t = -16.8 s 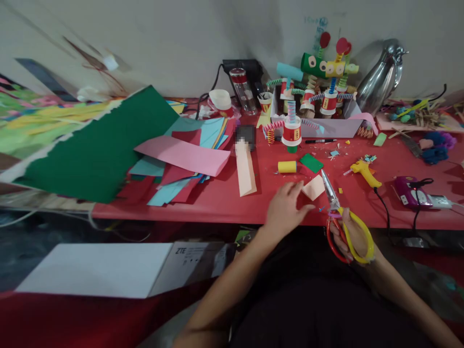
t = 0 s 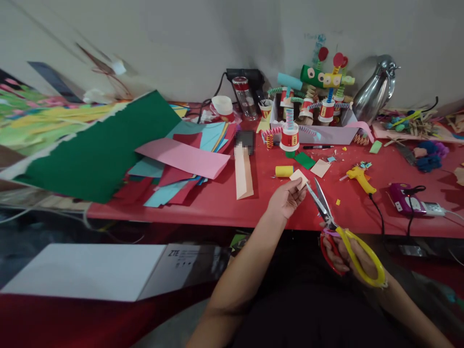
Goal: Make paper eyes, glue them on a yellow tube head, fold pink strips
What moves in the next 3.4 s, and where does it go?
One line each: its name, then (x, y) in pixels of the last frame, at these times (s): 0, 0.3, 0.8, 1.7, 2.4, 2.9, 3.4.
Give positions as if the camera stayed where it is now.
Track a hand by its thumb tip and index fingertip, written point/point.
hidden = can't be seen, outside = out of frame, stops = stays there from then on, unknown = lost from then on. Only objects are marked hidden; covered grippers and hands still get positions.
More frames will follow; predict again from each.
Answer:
scissors with yellow and red handles: (332, 225) (332, 224) (329, 220) (348, 196) (333, 191) (314, 223) (314, 223)
small folded peach paper piece: (299, 179) (300, 180) (306, 187) (308, 203) (308, 198) (297, 188) (297, 191)
left hand: (300, 180)/(300, 179) (306, 181)/(302, 181) (314, 189)/(309, 190) (314, 207)/(310, 206) (311, 200)/(306, 201) (302, 189)/(296, 192) (305, 193)/(298, 197)
right hand: (347, 239)/(326, 239) (346, 236)/(325, 239) (349, 214)/(326, 244) (332, 211)/(335, 197) (313, 201)/(322, 190) (307, 243)/(302, 230) (301, 235)/(299, 223)

